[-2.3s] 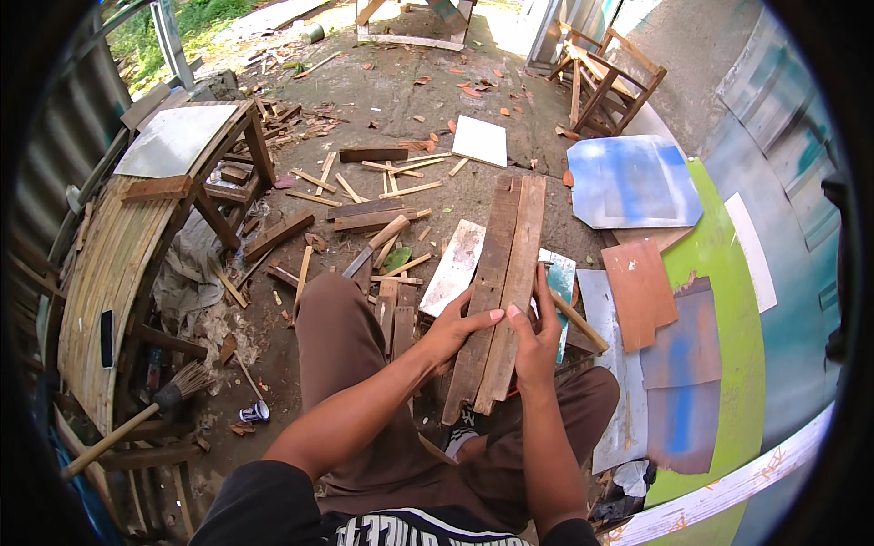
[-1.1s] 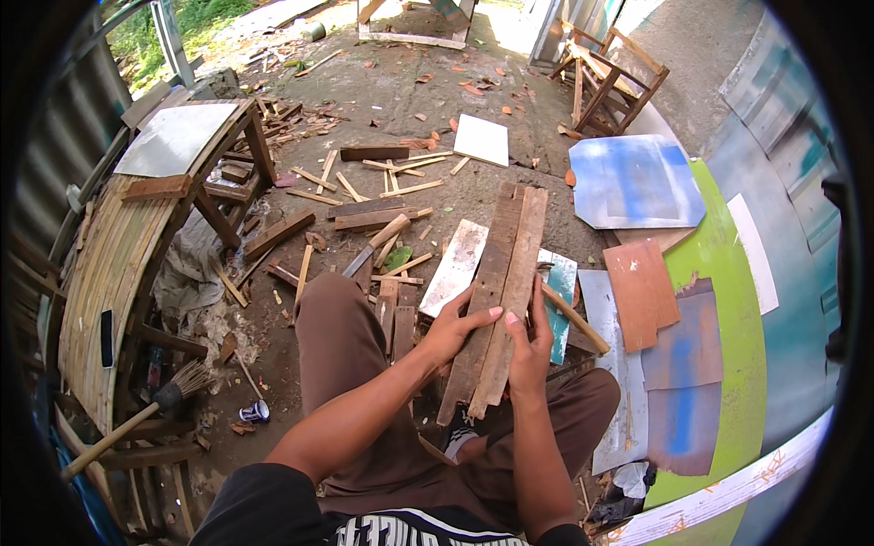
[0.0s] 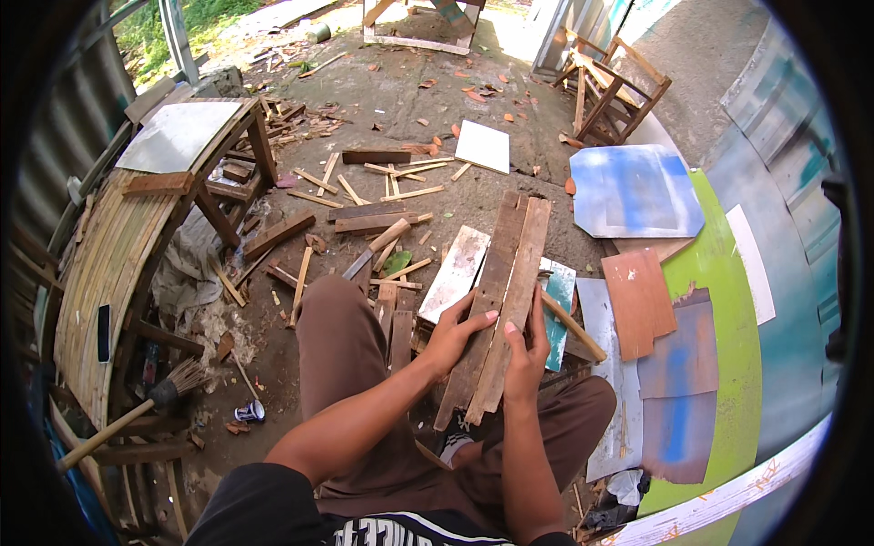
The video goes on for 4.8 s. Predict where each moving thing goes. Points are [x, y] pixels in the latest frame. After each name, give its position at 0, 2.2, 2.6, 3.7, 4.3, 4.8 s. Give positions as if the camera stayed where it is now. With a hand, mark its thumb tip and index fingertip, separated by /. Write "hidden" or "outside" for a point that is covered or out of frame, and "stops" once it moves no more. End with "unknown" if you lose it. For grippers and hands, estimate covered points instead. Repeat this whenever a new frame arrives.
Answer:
dark notched wooden plank: [483, 307] [490, 297] [497, 298] [490, 298] [490, 297] [473, 339]
light brown thick wooden plank: [511, 310] [524, 302] [527, 304] [521, 301] [519, 300] [503, 337]
left hand: [493, 314]/[492, 294] [507, 319]/[492, 282] [511, 330]/[497, 284] [511, 323]/[493, 281] [509, 322]/[495, 284] [494, 330]/[498, 335]
right hand: [510, 324]/[534, 286] [529, 322]/[548, 288] [528, 325]/[550, 290] [527, 317]/[545, 282] [526, 316]/[541, 283] [508, 400]/[479, 377]

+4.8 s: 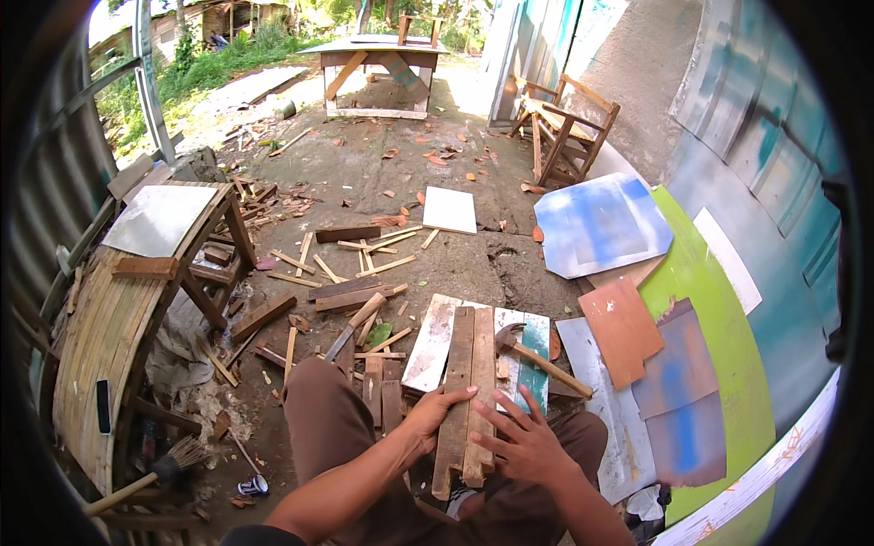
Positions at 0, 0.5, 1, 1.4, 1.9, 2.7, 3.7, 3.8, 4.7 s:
dark notched wooden plank: [455, 399] [455, 418] [485, 348] [500, 335] [509, 336] [511, 337] [512, 335] [511, 335] [501, 327]
light brown thick wooden plank: [481, 393] [503, 430] [522, 357] [560, 338] [561, 336] [551, 336] [544, 335] [543, 336] [534, 341]
left hand: [472, 388]/[478, 391] [462, 368]/[481, 374] [494, 378]/[496, 335] [514, 357]/[500, 311] [524, 355]/[511, 313] [527, 364]/[513, 313] [534, 354]/[515, 303] [533, 354]/[515, 305] [516, 335]/[500, 293]
right hand: [497, 448]/[462, 432] [488, 448]/[494, 391] [494, 376]/[525, 328] [535, 340]/[592, 307] [538, 350]/[587, 306] [544, 346]/[568, 303] [538, 350]/[552, 308] [535, 350]/[551, 308] [518, 356]/[550, 308]

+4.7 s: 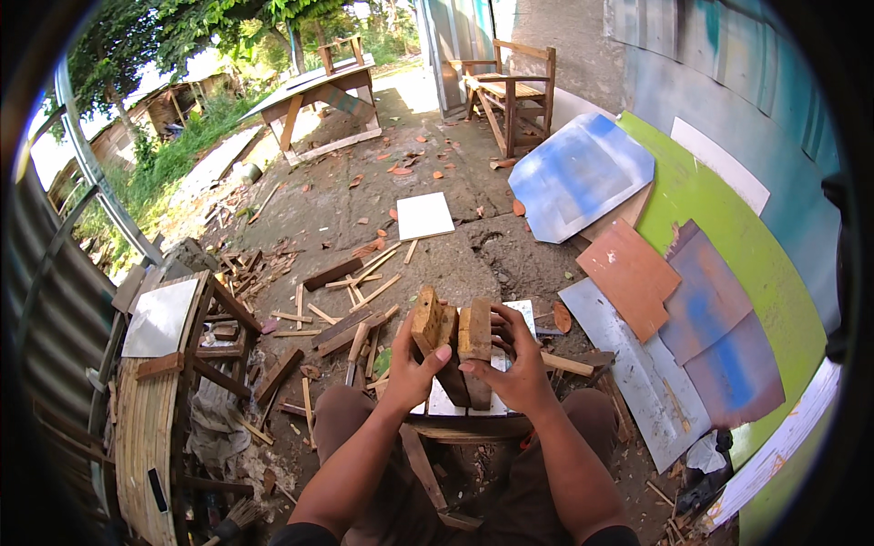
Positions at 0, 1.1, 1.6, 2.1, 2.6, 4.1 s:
left hand: [449, 348]/[432, 304] [441, 347]/[434, 302] [463, 368]/[440, 310] [466, 370]/[448, 317] stops
right hand: [458, 368]/[486, 305] [459, 376]/[485, 311] [462, 376]/[486, 312] [462, 379]/[485, 312] [460, 377]/[482, 311] [458, 393]/[464, 342]

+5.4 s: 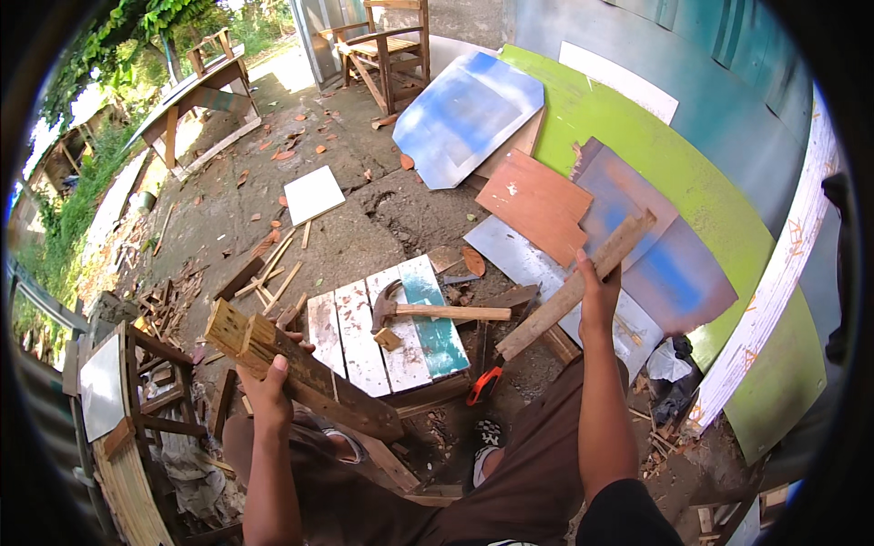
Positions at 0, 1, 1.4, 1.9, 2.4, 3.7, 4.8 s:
dark notched wooden plank: [307, 375] [371, 425] [383, 440] [417, 443] [448, 412] hidden [479, 418]
light brown thick wooden plank: [576, 287] [542, 388] [539, 386] [539, 374] [585, 315] [571, 352] [368, 328]
thin brown wooden plank: [505, 299] [505, 299] [505, 299] [505, 299] [505, 299] [505, 299] [484, 308]
left hand: [281, 355]/[270, 321] [403, 431]/[373, 398] [411, 443]/[392, 420] [433, 453]/[421, 424] [463, 426]/[438, 392] [517, 393]/[512, 377] [377, 360]/[357, 320]
right hand: [580, 254]/[594, 250] [534, 395]/[555, 370] [533, 406]/[553, 380] [535, 385]/[552, 372] [589, 309]/[641, 310] [564, 354]/[611, 307] [524, 306]/[518, 292]

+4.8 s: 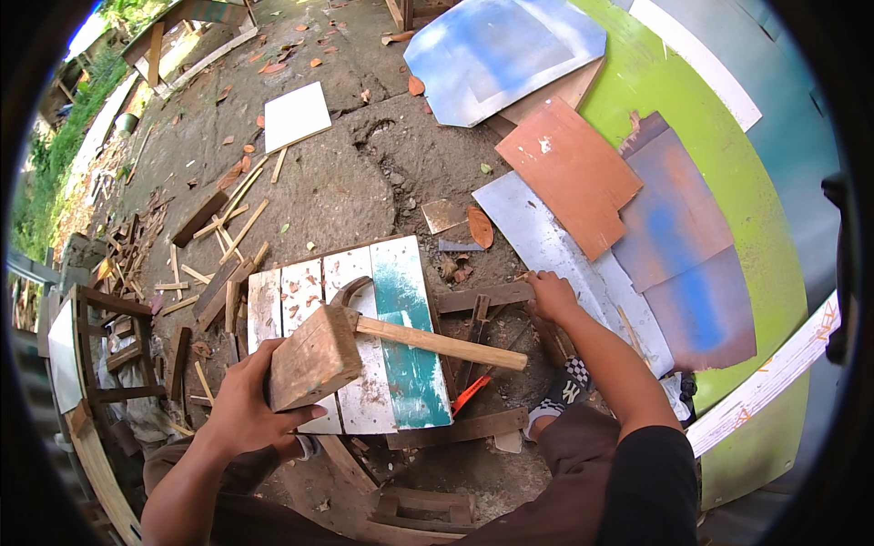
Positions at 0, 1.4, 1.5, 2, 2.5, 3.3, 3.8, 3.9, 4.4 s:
light brown thick wooden plank: [311, 362] [232, 384] [209, 405] [108, 449] [130, 416] [139, 428] [137, 433] [130, 446] [133, 452]
thin brown wooden plank: [483, 296] [621, 183] [603, 333] [456, 397] [400, 386] [398, 409] [375, 470] [375, 474] [380, 492]
left hand: [321, 413]/[296, 346] [247, 381]/[263, 316] [245, 409]/[223, 308] [217, 479]/[145, 306] [221, 460]/[174, 307] [229, 493]/[183, 339] [239, 474]/[194, 321] [242, 481]/[198, 341] [260, 483]/[252, 407]
right hand: [533, 303]/[530, 282] [606, 192]/[587, 146] [607, 359]/[556, 267] [427, 439]/[453, 360] [388, 403]/[407, 328] [388, 421]/[392, 334] [398, 430]/[405, 309] [403, 431]/[412, 312] [403, 441]/[388, 360]

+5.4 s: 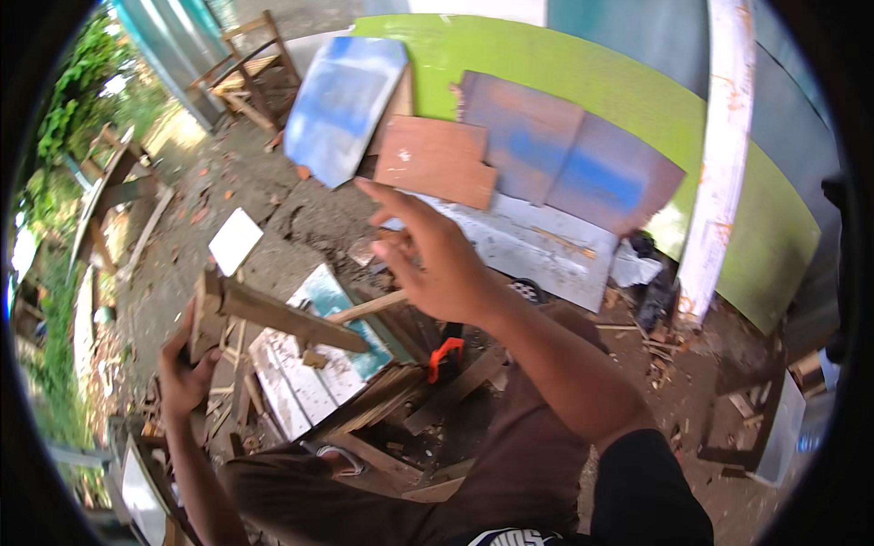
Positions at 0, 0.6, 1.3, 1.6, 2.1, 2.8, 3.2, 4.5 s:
light brown thick wooden plank: [205, 321] [263, 367] [301, 386] [290, 394] stops
thin brown wooden plank: [291, 319] [293, 319] [340, 339] stops
black plastic bag: [655, 300] [655, 300] [655, 300] [655, 300] [655, 300] [650, 296] [635, 328] [469, 401]
left hand: [221, 353]/[198, 306] [237, 319]/[234, 312] [286, 321]/[262, 323] [322, 295]/[303, 262] [677, 325]/[687, 293] [577, 336]/[608, 310] [613, 345]/[609, 313] [435, 444]/[446, 417]
right hand: [382, 255]/[367, 190] [294, 338]/[303, 284] [320, 317]/[316, 261] [691, 276]/[692, 249] [657, 342]/[657, 340] [632, 306]/[637, 307] [613, 359]/[618, 351] [616, 412]/[573, 398]

